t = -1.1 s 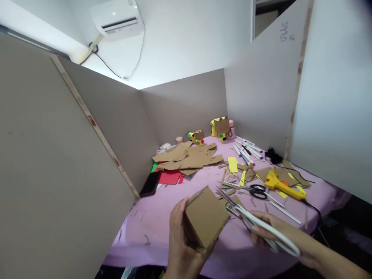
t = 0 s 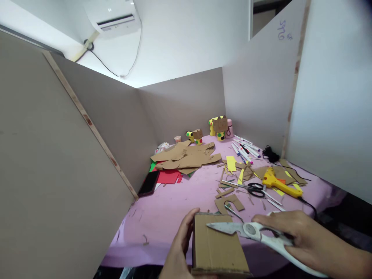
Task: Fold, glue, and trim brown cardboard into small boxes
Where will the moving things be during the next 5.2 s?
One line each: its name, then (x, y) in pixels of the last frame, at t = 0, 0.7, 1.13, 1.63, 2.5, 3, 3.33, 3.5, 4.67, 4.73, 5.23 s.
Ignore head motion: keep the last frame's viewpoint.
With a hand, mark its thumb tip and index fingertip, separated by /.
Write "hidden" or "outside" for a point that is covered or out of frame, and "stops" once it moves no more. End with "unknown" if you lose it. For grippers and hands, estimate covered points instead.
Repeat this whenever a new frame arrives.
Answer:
small brown cardboard box: (219, 246) (215, 237) (220, 241) (224, 245) (236, 238) (196, 211) (195, 204) (195, 206) (190, 206) (190, 206) (192, 209)
large white-handled scissors: (250, 230) (238, 207) (237, 207) (239, 210) (256, 206) (248, 204) (241, 208) (233, 209) hidden hidden hidden
left hand: outside/(197, 211) (208, 243)/(196, 210) (183, 226)/(196, 210) (208, 219)/(207, 223) (206, 243)/(198, 209) (197, 215)/(176, 194) (187, 212)/(197, 188) (188, 210)/(197, 191) (224, 199)/(228, 211) (213, 195)/(220, 213) (199, 208)/(194, 184)
right hand: (269, 241)/(253, 223) (242, 240)/(230, 209) (246, 252)/(229, 210) (256, 262)/(231, 214) (258, 230)/(246, 209) (244, 232)/(236, 214) (242, 229)/(231, 217) (240, 240)/(234, 223) unknown

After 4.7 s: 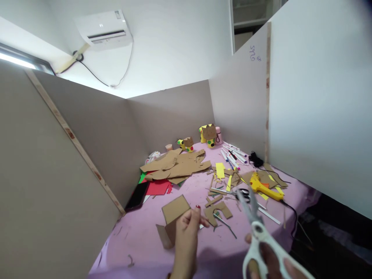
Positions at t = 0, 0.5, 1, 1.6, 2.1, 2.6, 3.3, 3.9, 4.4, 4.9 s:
small brown cardboard box: (174, 219) (180, 222) (202, 252) (220, 271) (211, 268) (206, 260) outside (198, 263) (192, 278) outside
large white-handled scissors: hidden hidden (254, 229) (256, 258) (254, 249) (252, 240) (239, 248) (253, 227) (256, 251) outside
left hand: (198, 206)/(206, 223) (187, 220)/(183, 195) (193, 267)/(186, 217) outside/(198, 227) outside/(192, 232) (184, 249)/(190, 238) outside/(203, 233) (196, 275)/(205, 253) (184, 261)/(182, 243) outside/(186, 243)

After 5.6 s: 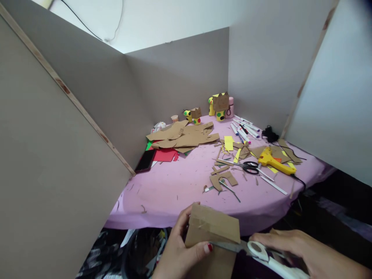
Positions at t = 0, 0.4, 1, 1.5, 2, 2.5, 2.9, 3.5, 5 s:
small brown cardboard box: (212, 240) (211, 238) (210, 241) (212, 242) (216, 244) (221, 247) (221, 247) (221, 242) (215, 237)
large white-handled scissors: (256, 250) (257, 243) (258, 245) (258, 246) (258, 249) (261, 254) (258, 252) (259, 244) (256, 231)
left hand: (210, 245)/(198, 206) (210, 242)/(197, 205) (210, 243)/(194, 205) (212, 249)/(196, 207) (214, 255)/(199, 212) (221, 264)/(203, 216) (217, 264)/(201, 215) (218, 259)/(202, 211) (215, 238)/(202, 206)
right hand: outside/(247, 257) (284, 275)/(253, 236) outside/(255, 244) (275, 270)/(250, 246) (276, 268)/(253, 251) (278, 272)/(255, 251) (275, 267)/(261, 264) (277, 268)/(251, 238) (273, 256)/(252, 232)

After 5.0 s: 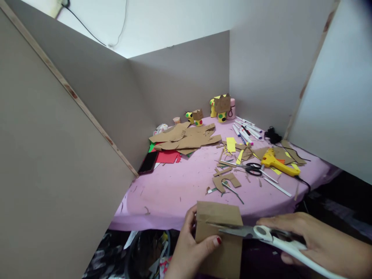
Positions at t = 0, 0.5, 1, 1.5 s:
small brown cardboard box: (219, 239) (227, 242) (231, 242) (229, 228)
large white-handled scissors: (261, 232) (255, 237) (251, 237) (247, 221)
left hand: (219, 239)/(205, 208) (232, 255)/(214, 212) (234, 254)/(219, 212) (232, 233)/(219, 197)
right hand: (278, 259)/(257, 234) (282, 269)/(248, 232) (277, 272)/(259, 257) (270, 254)/(254, 239)

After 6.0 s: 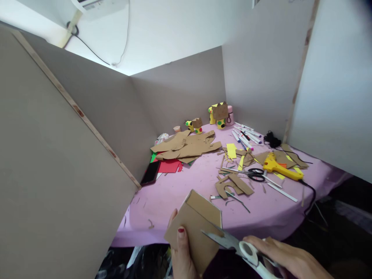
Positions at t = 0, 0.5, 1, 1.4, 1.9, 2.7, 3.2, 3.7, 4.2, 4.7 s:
small brown cardboard box: (196, 231) (196, 231) (203, 227) (211, 247) (216, 251) (219, 252) (222, 254) (219, 246) (197, 240) (213, 238)
large white-handled scissors: hidden hidden (259, 253) (273, 272) outside (284, 274) (289, 278) (281, 252) (295, 199) (269, 239)
left hand: (179, 221)/(172, 214) (179, 225)/(174, 218) (185, 236)/(175, 209) outside/(187, 206) outside/(185, 210) outside/(189, 211) outside/(193, 213) outside/(187, 210) (204, 255)/(170, 205) (218, 263)/(183, 205)

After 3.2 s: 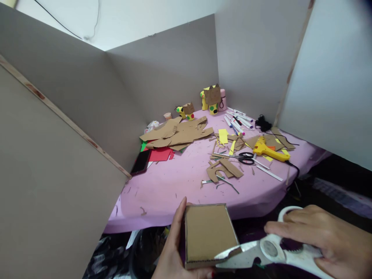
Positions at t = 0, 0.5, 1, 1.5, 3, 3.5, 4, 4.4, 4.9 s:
small brown cardboard box: (210, 236) (207, 229) (186, 226) (201, 222) (210, 227) (199, 224) (195, 220) (195, 216) (197, 219)
large white-handled scissors: (270, 249) (265, 228) (280, 179) (254, 218) (248, 231) (251, 200) (254, 204) (247, 210) (239, 211)
left hand: (215, 273)/(183, 200) (212, 261)/(177, 198) (192, 240)/(158, 195) (205, 246)/(172, 193) (217, 251)/(178, 196) (203, 235)/(167, 195) (198, 225)/(164, 193) (199, 226)/(168, 195) (199, 226)/(169, 196)
right hand: (313, 245)/(262, 227) (302, 217)/(256, 209) (307, 183)/(272, 168) (297, 224)/(246, 199) (291, 235)/(245, 217) (281, 201)/(245, 189) (287, 213)/(249, 194) (289, 217)/(242, 197) (281, 222)/(236, 202)

